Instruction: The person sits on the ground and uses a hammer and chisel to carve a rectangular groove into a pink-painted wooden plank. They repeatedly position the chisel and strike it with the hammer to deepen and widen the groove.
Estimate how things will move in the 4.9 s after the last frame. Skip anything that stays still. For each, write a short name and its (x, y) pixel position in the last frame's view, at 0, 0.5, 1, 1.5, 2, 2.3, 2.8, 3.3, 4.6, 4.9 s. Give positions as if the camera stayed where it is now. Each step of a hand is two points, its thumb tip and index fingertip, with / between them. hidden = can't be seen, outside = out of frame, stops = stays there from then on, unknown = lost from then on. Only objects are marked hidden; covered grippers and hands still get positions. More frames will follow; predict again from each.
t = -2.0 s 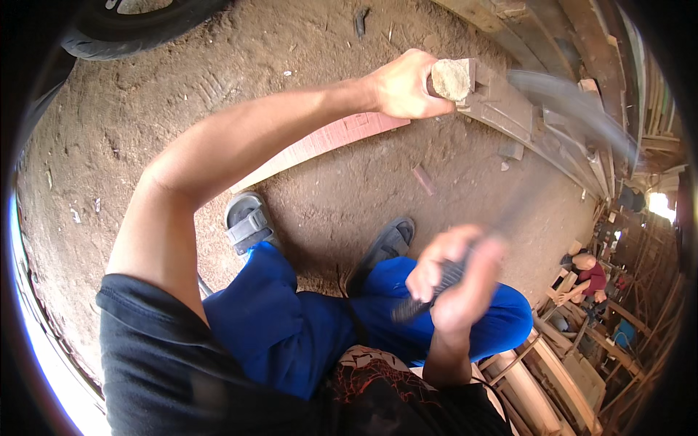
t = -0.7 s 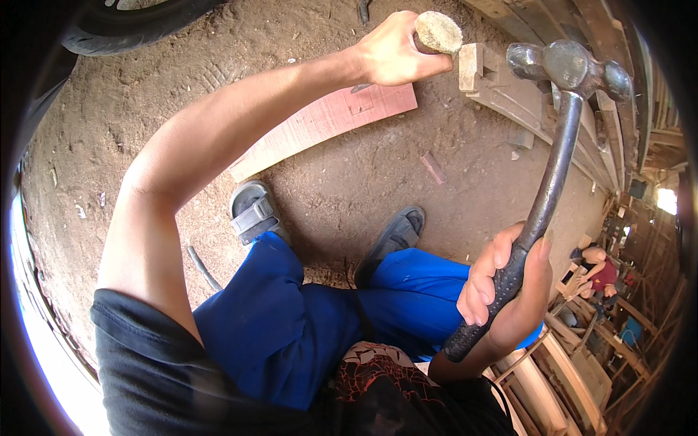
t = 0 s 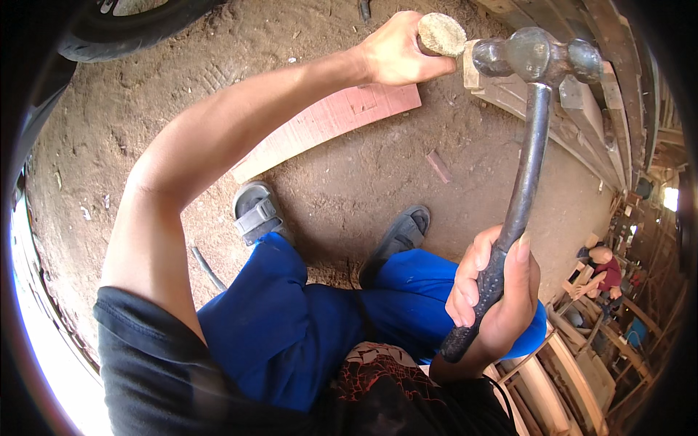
ball-peen hammer with black grip: (528, 174) (515, 176) (506, 176) (497, 175) (493, 176) (492, 175) (489, 174) (491, 175) (593, 239) (554, 186)
chisel with worn wooden handle: (434, 38) (434, 41) (430, 39) (429, 41) (427, 43) (426, 41) (425, 39) (428, 38) (446, 51) (447, 56)
left hand: (450, 65)/(452, 53) (452, 70)/(453, 56) (456, 71)/(456, 53) (453, 72)/(453, 55) (458, 78)/(456, 62) (458, 76)/(454, 60) (448, 77)/(455, 67) (452, 76)/(460, 64) (451, 77)/(451, 68) (451, 82)/(448, 71)
right hand: (531, 231)/(479, 259) (516, 225)/(473, 257) (508, 227)/(468, 260) (494, 232)/(463, 265) (487, 233)/(462, 267) (487, 233)/(459, 267) (483, 232)/(456, 263) (495, 231)/(454, 257) (558, 286)/(498, 277) (534, 267)/(479, 282)

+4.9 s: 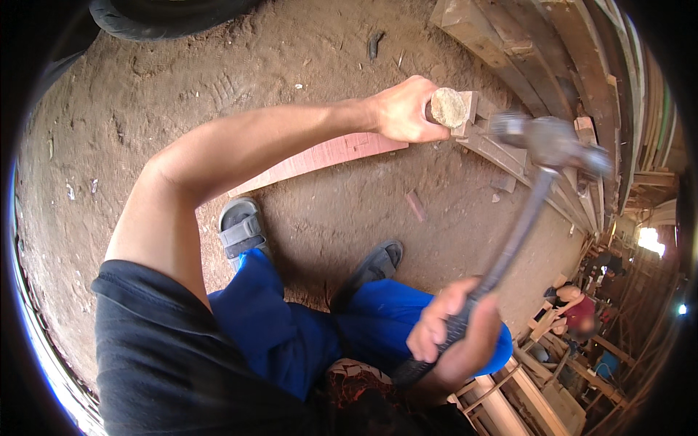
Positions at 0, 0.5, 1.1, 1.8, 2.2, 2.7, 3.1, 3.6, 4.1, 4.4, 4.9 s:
ball-peen hammer with black grip: (520, 229) (517, 218) (527, 234) (429, 222) (416, 226) (418, 231) (416, 233) (414, 233) (415, 234) (432, 227) (457, 213)
chisel with worn wooden handle: (443, 109) (442, 107) (430, 86) (391, 73) (402, 81) (409, 87) (401, 92) (394, 85) (400, 90) (401, 88) (416, 110)
left hand: (442, 133)/(440, 123) (440, 134)/(436, 124) (434, 111)/(441, 100) (416, 85)/(402, 94) (423, 96)/(409, 102) (430, 102)/(416, 107) (419, 104)/(407, 108) (409, 90)/(402, 98) (416, 97)/(408, 104) (422, 110)/(414, 111) (429, 143)/(431, 129)
right hand: (499, 294)/(451, 306) (510, 268)/(461, 285) (519, 275)/(483, 287) (422, 249)/(410, 272) (411, 260)/(401, 279) (413, 264)/(404, 282) (410, 266)/(407, 283) (410, 267)/(409, 283) (411, 267)/(407, 283) (433, 263)/(418, 287) (457, 264)/(430, 290)

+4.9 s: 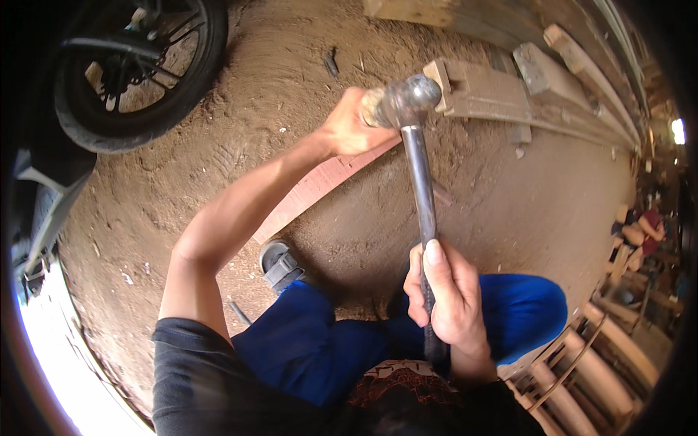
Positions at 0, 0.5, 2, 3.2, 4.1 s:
ball-peen hammer with black grip: (423, 194) (484, 188) (444, 197) (425, 206) (417, 209)
chisel with worn wooden handle: (372, 109) (386, 105) (326, 89) (339, 88) (341, 91)
left hand: (397, 133)/(396, 118) (391, 124)/(388, 118) (351, 98)/(349, 105) (362, 100)/(357, 106) (367, 102)/(359, 108)
right hand: (440, 246)/(423, 279) (460, 250)/(423, 270) (451, 228)/(437, 261) (433, 242)/(426, 270) (425, 245)/(422, 272)

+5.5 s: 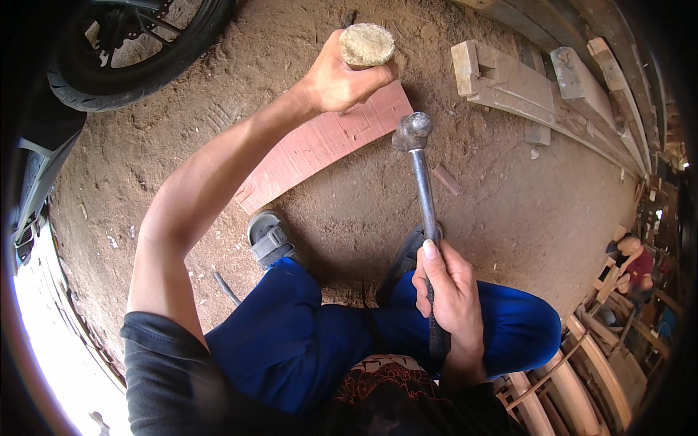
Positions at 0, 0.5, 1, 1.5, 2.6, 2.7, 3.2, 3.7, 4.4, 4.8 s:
ball-peen hammer with black grip: (425, 201) (433, 199) (502, 178) (656, 247) (482, 166) (505, 170) (448, 199) (438, 203) (427, 202) (521, 178)
chisel with worn wooden handle: (365, 52) (370, 55) (387, 60) (396, 61) (392, 62) (390, 56) (337, 32) (341, 54) (350, 54) (363, 57)
left hand: (390, 69)/(384, 75) (399, 74)/(392, 72) (403, 91)/(405, 77) (407, 88)/(402, 81) (406, 85)/(399, 78) (402, 79)/(396, 74) (365, 48)/(361, 57) (372, 66)/(364, 73) (381, 68)/(370, 74) (386, 83)/(382, 81)
right hand: (428, 244)/(424, 273) (436, 242)/(428, 273) (496, 245)/(461, 278) (551, 285)/(493, 283) (486, 217)/(444, 254) (504, 231)/(461, 264) (450, 233)/(430, 266) (440, 238)/(424, 268) (429, 241)/(418, 273) (492, 269)/(444, 292)

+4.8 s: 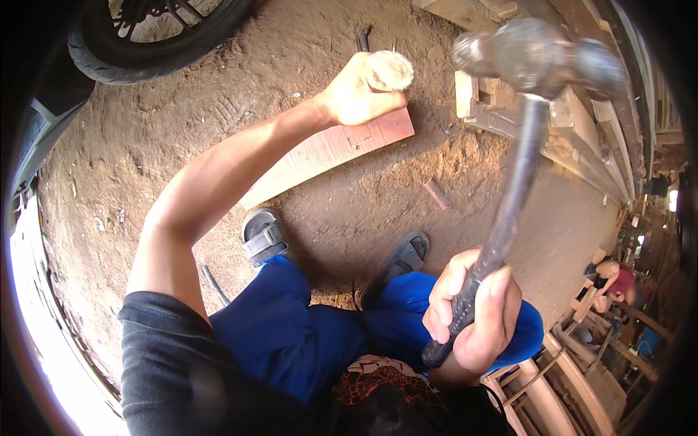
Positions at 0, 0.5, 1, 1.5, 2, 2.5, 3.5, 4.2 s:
ball-peen hammer with black grip: (517, 191) (612, 263) (441, 169) (439, 203) (416, 208) (407, 212) (397, 213) (396, 215)
chisel with worn wooden handle: (386, 74) (409, 86) (405, 85) (348, 90) (320, 100) (333, 121) (342, 127) (356, 137)
left hand: (404, 101)/(400, 98) (413, 112)/(410, 106) (415, 111)/(413, 104) (368, 39)/(369, 50) (336, 88)/(335, 98) (337, 106)/(335, 115) (349, 112)/(347, 116) (360, 119)/(357, 124)
right hand: (492, 261)/(449, 282) (530, 307)/(462, 295) (455, 228)/(417, 248) (440, 229)/(419, 255) (415, 231)/(403, 259) (405, 237)/(396, 261) (396, 237)/(387, 264) (398, 237)/(389, 265)

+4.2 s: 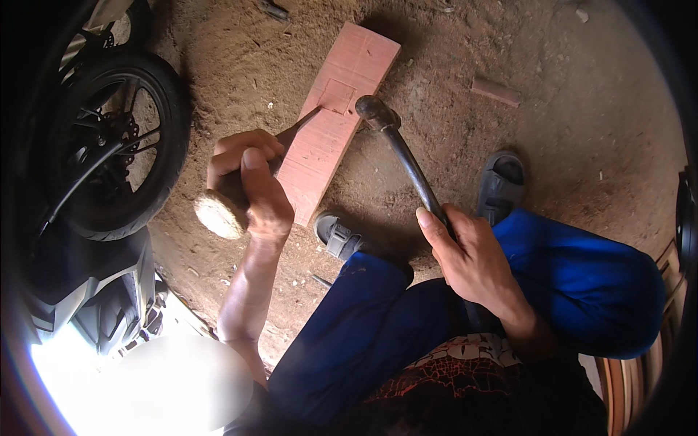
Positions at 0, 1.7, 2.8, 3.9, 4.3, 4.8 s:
ball-peen hammer with black grip: (418, 179) (411, 184) (267, 302) (598, 229) hidden hidden
chisel with worn wooden handle: (266, 166) (250, 162) (253, 152) (221, 96) (253, 158) (267, 174)
left hand: (251, 150)/(257, 154) (248, 133)/(257, 132) (264, 115)/(265, 123) (195, 52)/(198, 59) (322, 143)/(297, 110) (335, 164)/(293, 121)
right hand: (422, 216)/(438, 243) (416, 213)/(432, 243) (314, 363)/(338, 341) (556, 323)/(540, 325) unknown

